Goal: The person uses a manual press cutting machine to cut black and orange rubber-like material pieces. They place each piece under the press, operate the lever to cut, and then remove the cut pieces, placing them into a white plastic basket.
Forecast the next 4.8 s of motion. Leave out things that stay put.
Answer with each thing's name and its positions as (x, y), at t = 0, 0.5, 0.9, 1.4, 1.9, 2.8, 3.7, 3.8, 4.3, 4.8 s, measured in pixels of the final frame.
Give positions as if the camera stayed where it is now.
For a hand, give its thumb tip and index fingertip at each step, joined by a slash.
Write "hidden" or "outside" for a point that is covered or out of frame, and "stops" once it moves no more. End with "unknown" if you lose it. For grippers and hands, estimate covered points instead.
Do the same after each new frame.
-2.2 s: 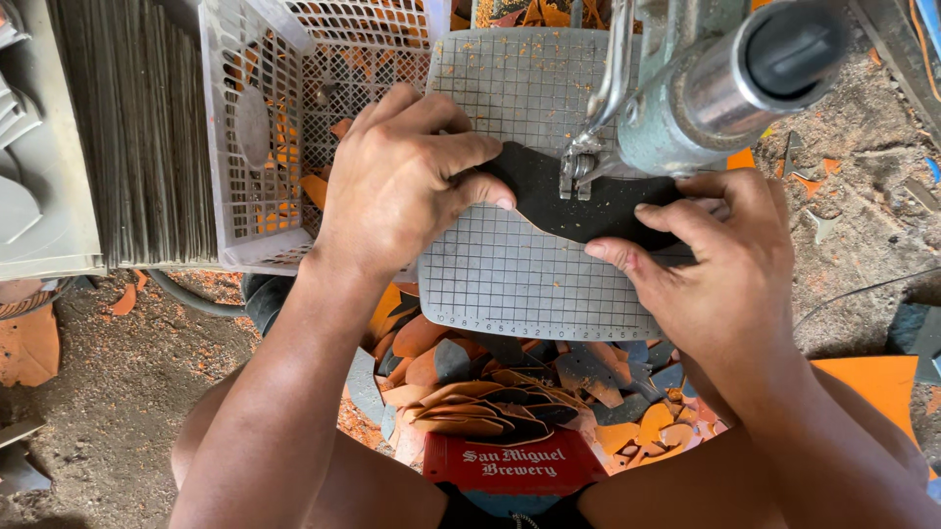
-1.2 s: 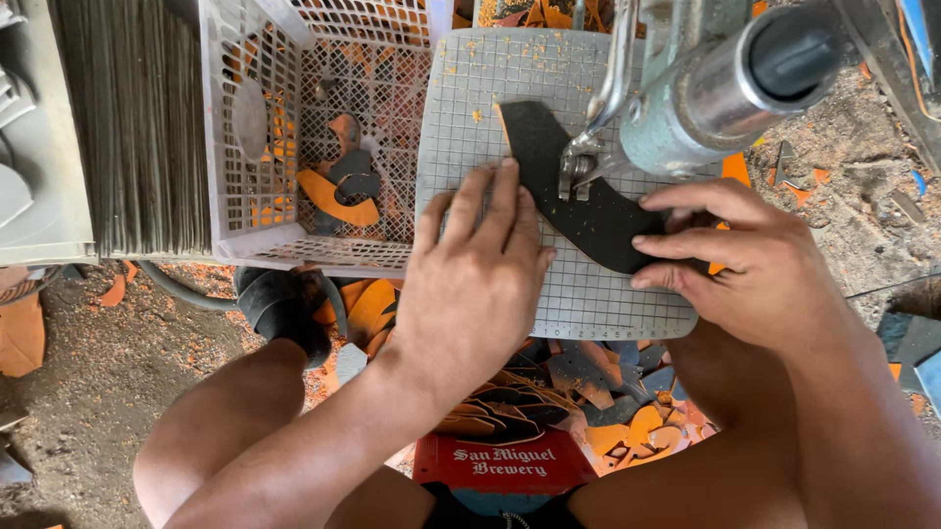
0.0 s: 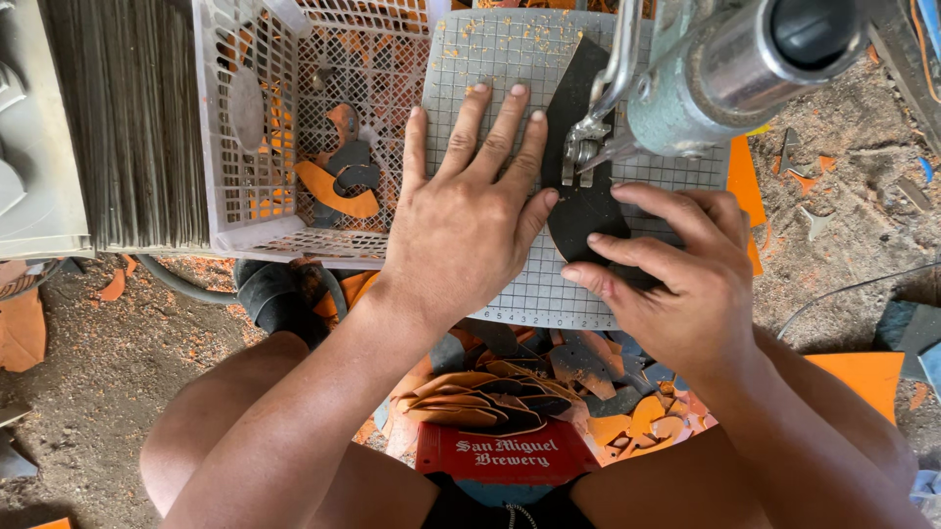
curved black and orange rubber piece: (578, 184) (573, 177) (571, 170) (569, 145) (577, 124) (582, 111) (579, 105) (579, 104) (576, 97) (563, 60)
left hand: (552, 195)/(537, 122) (545, 169)/(552, 100) (547, 153)/(554, 90) (587, 259)/(543, 194) (568, 245)/(545, 178) (553, 220)/(546, 146) (549, 195)/(544, 125) (549, 193)/(543, 123) (546, 183)/(545, 111) (540, 124)/(538, 75)
right hand: (568, 277)/(594, 240) (543, 267)/(578, 233) (537, 260)/(573, 227) (610, 243)/(614, 173) (604, 239)/(611, 170) (598, 221)/(610, 161) (598, 209)/(613, 155) (599, 208)/(614, 154) (602, 199)/(614, 148) (601, 183)/(613, 135)

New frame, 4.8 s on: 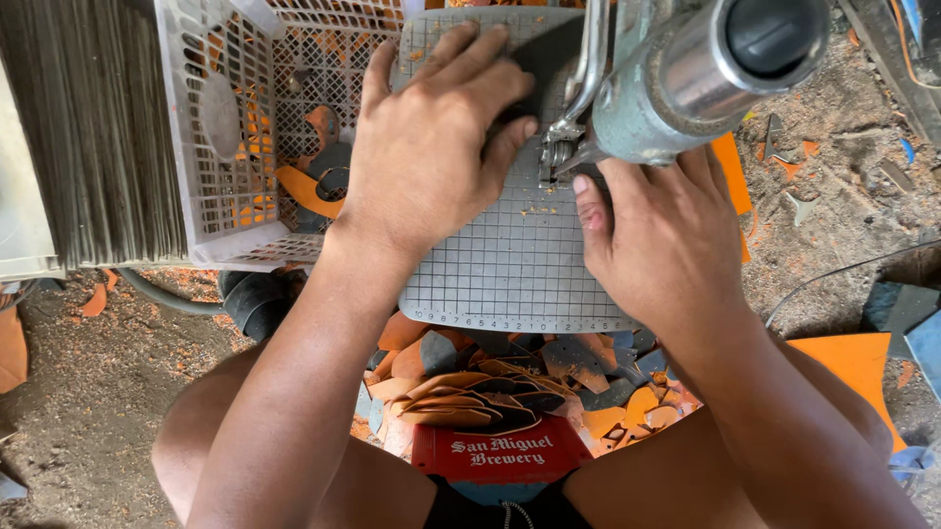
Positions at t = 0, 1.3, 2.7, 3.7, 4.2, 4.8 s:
curved black and orange rubber piece: (541, 56) (380, 177) stops
curved black and orange rubber piece: hidden (458, 416) (574, 209) (554, 203) (557, 195) (547, 182)
left hand: (517, 124)/(512, 74) (210, 184)/(166, 187) (527, 273)/(519, 233) (496, 234)/(494, 189) (483, 194)/(467, 137) (485, 154)/(454, 96)
right hand: (581, 183)/(591, 134) (506, 433)/(499, 403) (642, 225)/(648, 171) (598, 247)/(638, 190) (575, 249)/(634, 201) (550, 238)/(618, 200)

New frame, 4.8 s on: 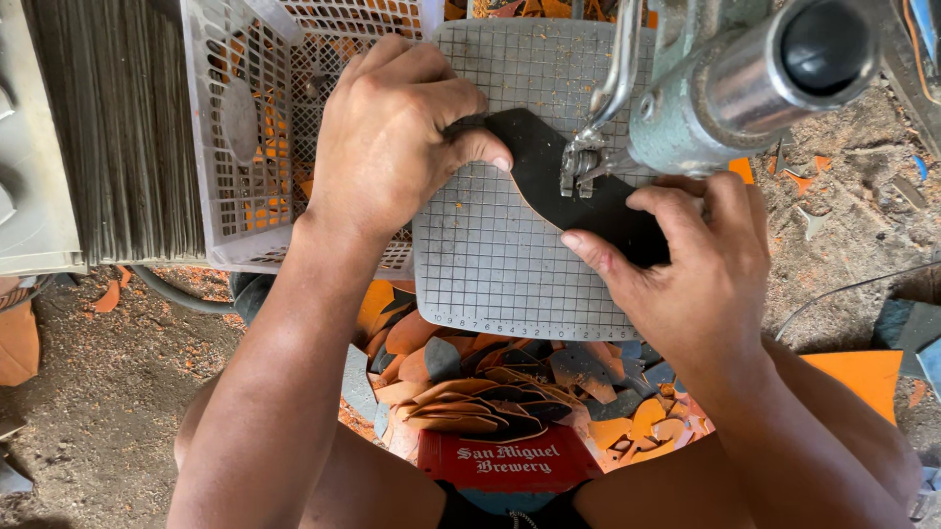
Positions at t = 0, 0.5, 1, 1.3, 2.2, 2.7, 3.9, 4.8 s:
curved black and orange rubber piece: (566, 191) (583, 202) (585, 204) (583, 200) (575, 186) (570, 162) (566, 156) (572, 133)
left hand: (505, 161)/(476, 104) (553, 274)/(522, 210) (570, 265)/(524, 178) (569, 252)/(525, 167) (543, 194)/(539, 119) (559, 213)/(527, 146) (574, 269)/(534, 202) (562, 249)/(533, 177)
right hand: (567, 246)/(637, 210) (673, 270)/(647, 230) (612, 293)/(627, 241) (592, 295)/(616, 243) (537, 277)/(576, 236) (555, 286)/(597, 214) (611, 253)/(606, 192) (606, 243)/(607, 181)

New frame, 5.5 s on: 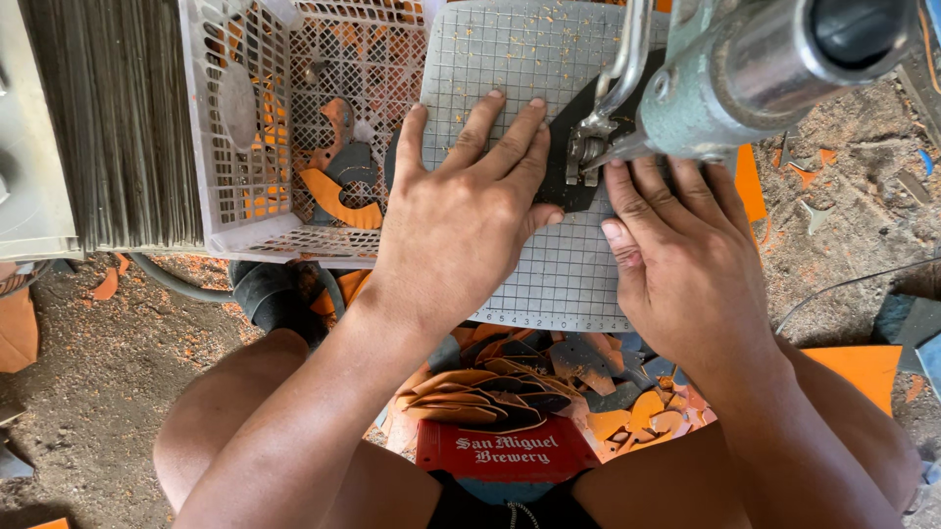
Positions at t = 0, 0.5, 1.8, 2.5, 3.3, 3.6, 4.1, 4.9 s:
curved black and orange rubber piece: (581, 107) (581, 103) (581, 88) (251, 96) (380, 214) stops
curved black and orange rubber piece: hidden hidden hidden hidden (531, 361) (551, 262) (582, 239) (574, 240)
left hand: (551, 220)/(540, 135) (550, 204)/(539, 120) (546, 166)/(563, 115) (272, 150)/(210, 138) (257, 176)/(214, 176) (423, 254)/(399, 230) (528, 293)/(535, 217) (521, 305)/(512, 236)
right hand: (609, 225)/(614, 160) (609, 218)/(614, 158) (609, 200)/(618, 143) (764, 157)/(782, 144) (460, 418)/(407, 409) (567, 283)/(514, 262) (648, 274)/(667, 184) (650, 272)/(642, 230)

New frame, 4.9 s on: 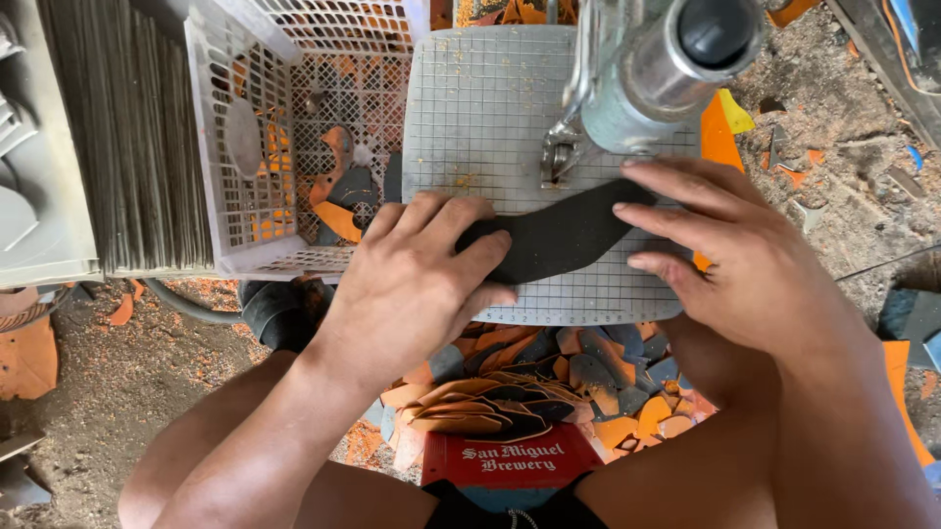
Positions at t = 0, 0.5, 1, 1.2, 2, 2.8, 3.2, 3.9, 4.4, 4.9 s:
curved black and orange rubber piece: (556, 240) (545, 221) (548, 212) (549, 211) (563, 202) (562, 197) (547, 203) (546, 205) (551, 197) (553, 187)
left hand: (509, 302)/(498, 238) (493, 247)/(490, 185) (498, 231)/(497, 172) (499, 232)/(494, 174) (528, 244)/(496, 206) (553, 235)/(523, 214) (539, 262)/(517, 204) (515, 287)/(506, 233) (553, 288)/(521, 241) (580, 271)/(537, 246)
right hand: (630, 267)/(619, 227) (621, 268)/(603, 238) (615, 254)/(600, 229) (614, 250)/(603, 224) (621, 208)/(639, 158) (623, 141)/(641, 107) (581, 227)/(591, 187) (577, 230)/(592, 185) (586, 209)/(591, 165) (595, 193)/(589, 154)

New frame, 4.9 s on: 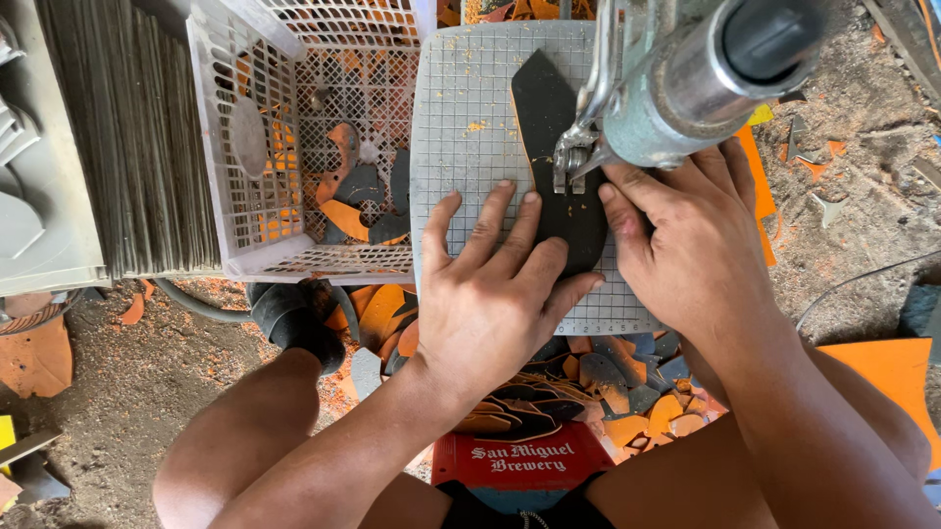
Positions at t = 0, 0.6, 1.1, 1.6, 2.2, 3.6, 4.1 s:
curved black and orange rubber piece: (566, 191) (564, 174) (552, 154) (553, 136) (549, 124) (540, 110) (537, 100)
left hand: (594, 278)/(549, 252) (608, 263)/(555, 246) (543, 295)/(527, 188) (534, 249)/(539, 177) (536, 240)/(541, 173) (531, 217)/(533, 152) (527, 211)/(532, 142)
right hand: (611, 197)/(604, 156) (610, 181)/(611, 164) (567, 277)/(599, 236) (580, 258)/(605, 218) (604, 235)/(605, 207) (610, 181)/(616, 171) (595, 178)/(621, 143)

